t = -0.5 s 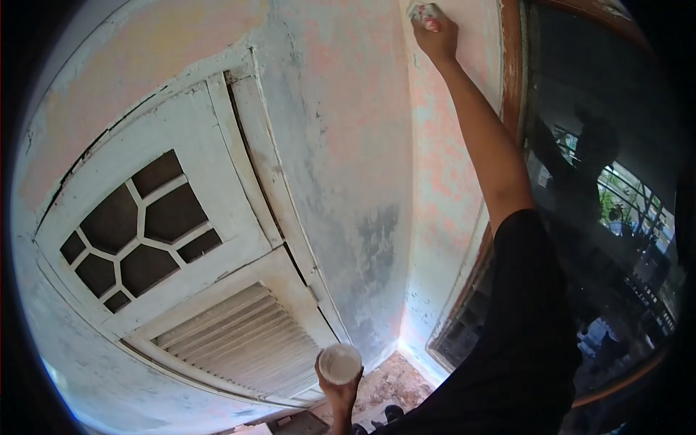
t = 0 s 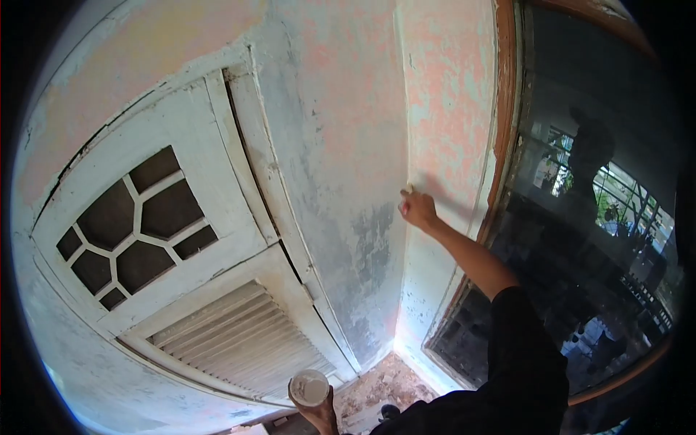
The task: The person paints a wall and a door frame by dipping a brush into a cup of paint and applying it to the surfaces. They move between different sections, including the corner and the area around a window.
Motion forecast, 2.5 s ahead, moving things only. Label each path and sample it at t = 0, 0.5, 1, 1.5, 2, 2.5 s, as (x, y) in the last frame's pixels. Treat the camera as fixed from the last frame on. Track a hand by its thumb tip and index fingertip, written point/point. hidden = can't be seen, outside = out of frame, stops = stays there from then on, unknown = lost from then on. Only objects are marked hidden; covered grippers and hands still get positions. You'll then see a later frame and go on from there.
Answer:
paint brush: (408, 196) (411, 191) (415, 187) (405, 118) (409, 156) (412, 192)
right hand: (402, 199)/(403, 188) outside (412, 193)/(417, 191) (399, 120)/(407, 118) unknown

